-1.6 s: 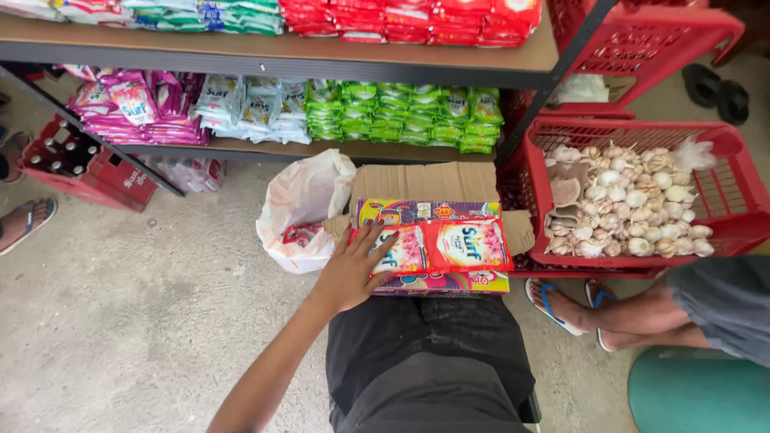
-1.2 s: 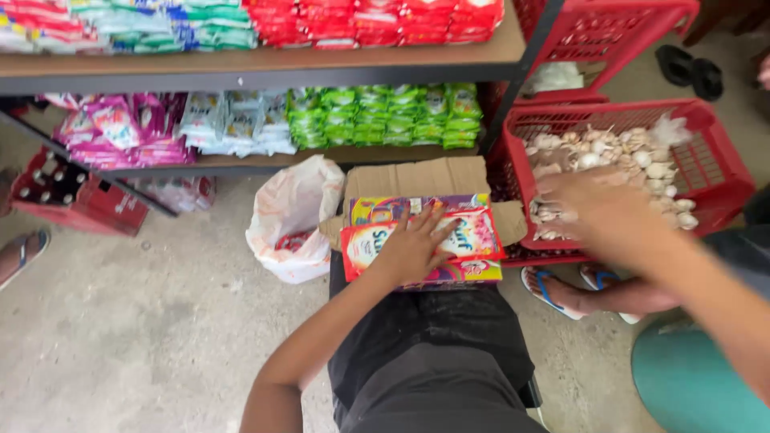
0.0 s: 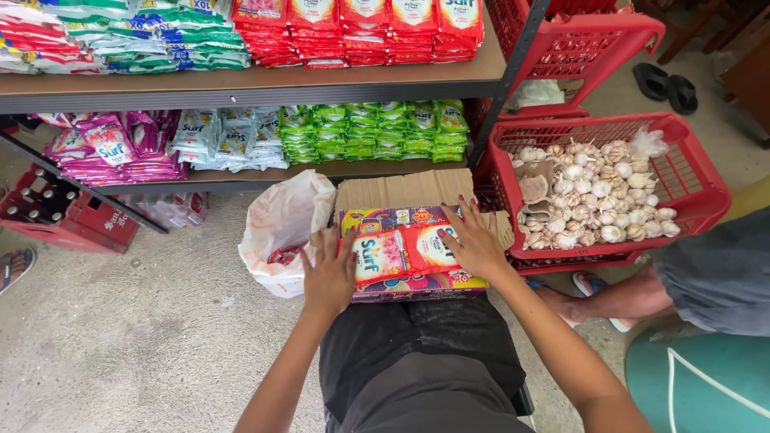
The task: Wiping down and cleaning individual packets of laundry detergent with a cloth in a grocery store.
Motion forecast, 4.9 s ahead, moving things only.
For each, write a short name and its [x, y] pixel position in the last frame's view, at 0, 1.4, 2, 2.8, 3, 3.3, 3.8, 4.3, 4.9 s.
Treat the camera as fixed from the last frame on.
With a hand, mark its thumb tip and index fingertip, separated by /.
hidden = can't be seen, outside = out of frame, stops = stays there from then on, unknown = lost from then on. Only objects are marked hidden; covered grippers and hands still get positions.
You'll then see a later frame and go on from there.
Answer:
left hand: [353, 252]/[355, 229] [377, 253]/[371, 224] [390, 256]/[386, 233] [344, 261]/[322, 251] [342, 265]/[331, 267] [340, 261]/[333, 270] [347, 255]/[342, 268] [358, 255]/[336, 248] [373, 255]/[353, 249]
right hand: [439, 225]/[444, 208] [442, 243]/[448, 224] [441, 246]/[445, 227] [459, 242]/[468, 221] [462, 240]/[473, 224] [465, 241]/[480, 231] [467, 247]/[482, 233] [470, 240]/[478, 243] [465, 243]/[468, 249]

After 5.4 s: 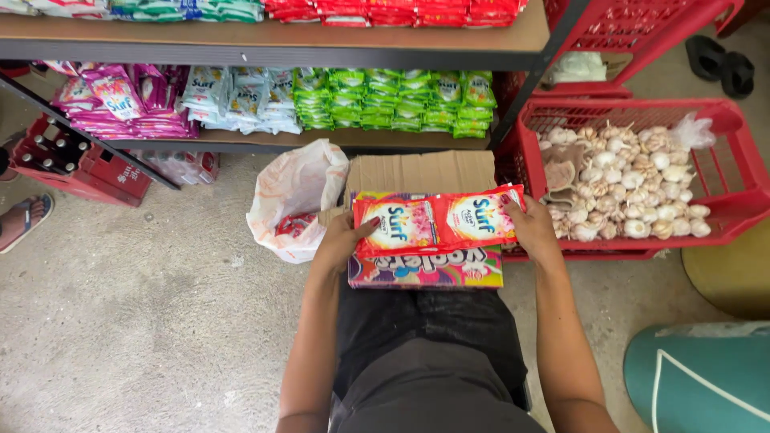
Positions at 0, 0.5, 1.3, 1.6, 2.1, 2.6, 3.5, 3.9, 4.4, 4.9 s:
stack of red Surf detergent packets: [438, 223] [402, 159] outside outside outside outside outside outside outside outside
left hand: [377, 223]/[372, 220] [345, 184]/[347, 185] [283, 1]/outside outside outside outside outside outside outside outside
right hand: [503, 199]/[503, 208] [459, 130]/[464, 139] outside outside outside outside outside outside outside outside

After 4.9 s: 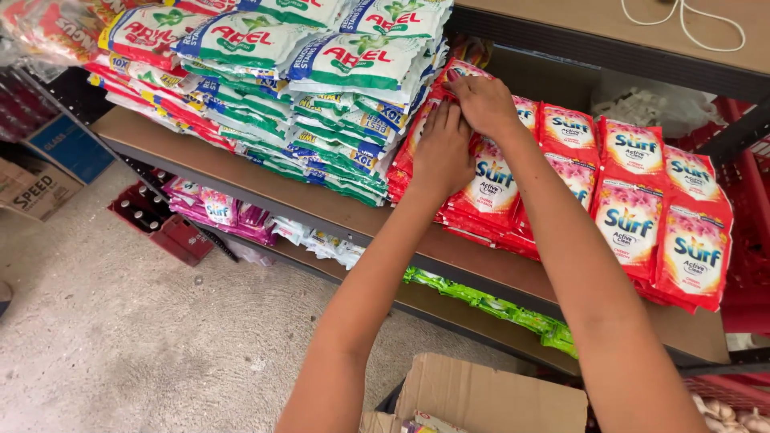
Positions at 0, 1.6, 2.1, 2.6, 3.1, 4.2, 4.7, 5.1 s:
stack of red Surf detergent packets: [431, 108] [442, 155] [442, 155] [442, 155] [442, 155] hidden hidden hidden
white plastic bag: hidden hidden hidden hidden [329, 406] [311, 409] [310, 421] [324, 421]
right hand: [456, 79]/[454, 92] outside outside outside outside outside outside outside

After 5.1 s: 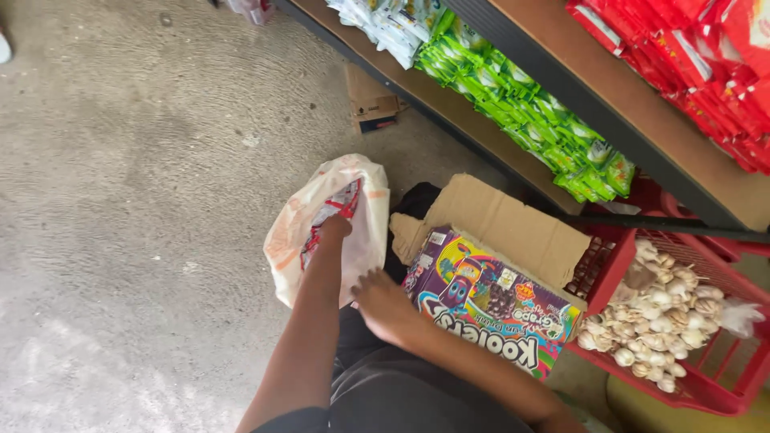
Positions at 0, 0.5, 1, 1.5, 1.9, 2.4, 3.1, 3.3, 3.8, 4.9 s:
white plastic bag: [330, 229] [330, 242] [320, 240] [310, 222] stops
strip of red Surf detergent packets: [337, 210] [338, 223] [331, 220] [328, 210] [317, 275] outside outside outside outside outside
left hand: [346, 223]/[339, 221] [332, 212]/[328, 213] [337, 217]/[338, 214] [325, 225]/[320, 227] [288, 254]/[299, 260] unknown
right hand: [360, 297]/[356, 293] [366, 313]/[363, 294] [363, 310]/[358, 295] [383, 338]/[371, 313] [408, 366]/[393, 333] [422, 425]/[435, 385] outside outside outside outside

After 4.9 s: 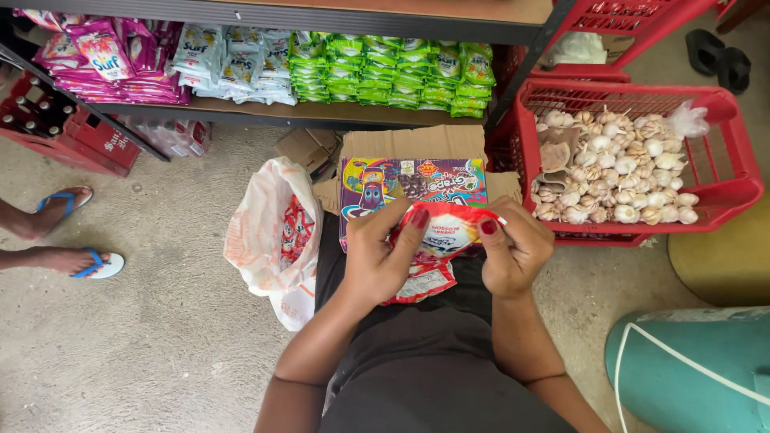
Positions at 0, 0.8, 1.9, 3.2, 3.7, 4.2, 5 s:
strip of red Surf detergent packets: [436, 247] [441, 272] [419, 214] [403, 211] [406, 214] [399, 219] [404, 240]
beige cloth: [553, 161] [553, 161] [553, 161] [558, 151] [558, 155] [594, 174] [492, 231]
left hand: [423, 214]/[420, 236] [421, 279]/[408, 288] [383, 187]/[414, 188] [387, 187]/[394, 184] [382, 185]/[394, 185] [361, 187]/[387, 177] [381, 227]/[399, 217]
right hand: [482, 217]/[473, 232] [480, 271]/[477, 278] [579, 179]/[593, 174] [532, 188]/[558, 180] [548, 169]/[544, 177] [636, 211]/[651, 177] [413, 248]/[442, 233]

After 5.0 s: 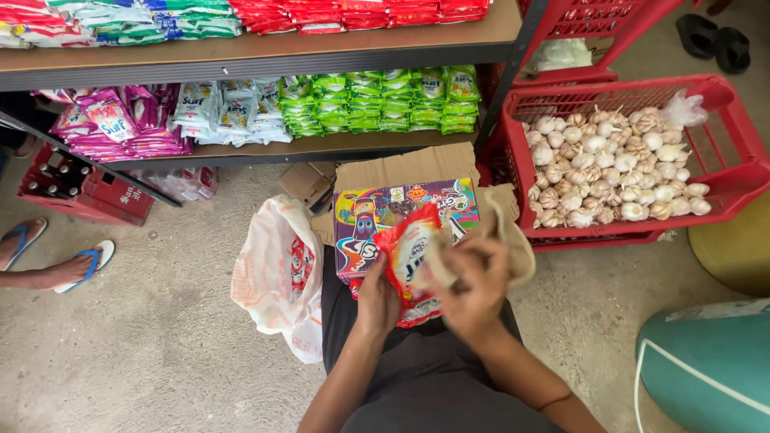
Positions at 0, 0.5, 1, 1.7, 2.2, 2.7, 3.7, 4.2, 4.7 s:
strip of red Surf detergent packets: [409, 262] [405, 271] [409, 265] [409, 271] [406, 275] [417, 299] [416, 274] [405, 266] [402, 252]
beige cloth: [487, 247] [465, 258] [456, 259] [441, 280] [433, 279] [450, 255] [460, 266] [449, 251] [447, 292]
left hand: [385, 253]/[403, 241] [379, 248]/[399, 235] [394, 246]/[418, 235] [377, 250]/[389, 217] [374, 249]/[388, 217] [409, 267]/[377, 218] [396, 267]/[404, 257] [368, 246]/[404, 242] [365, 228]/[402, 225]
right hand: [417, 270]/[442, 253] [412, 277]/[426, 262] [417, 268]/[422, 244] [406, 304]/[389, 279] [401, 304]/[389, 281] [426, 264]/[421, 239] [458, 250]/[452, 222] [433, 234]/[431, 215] [426, 326]/[416, 315]

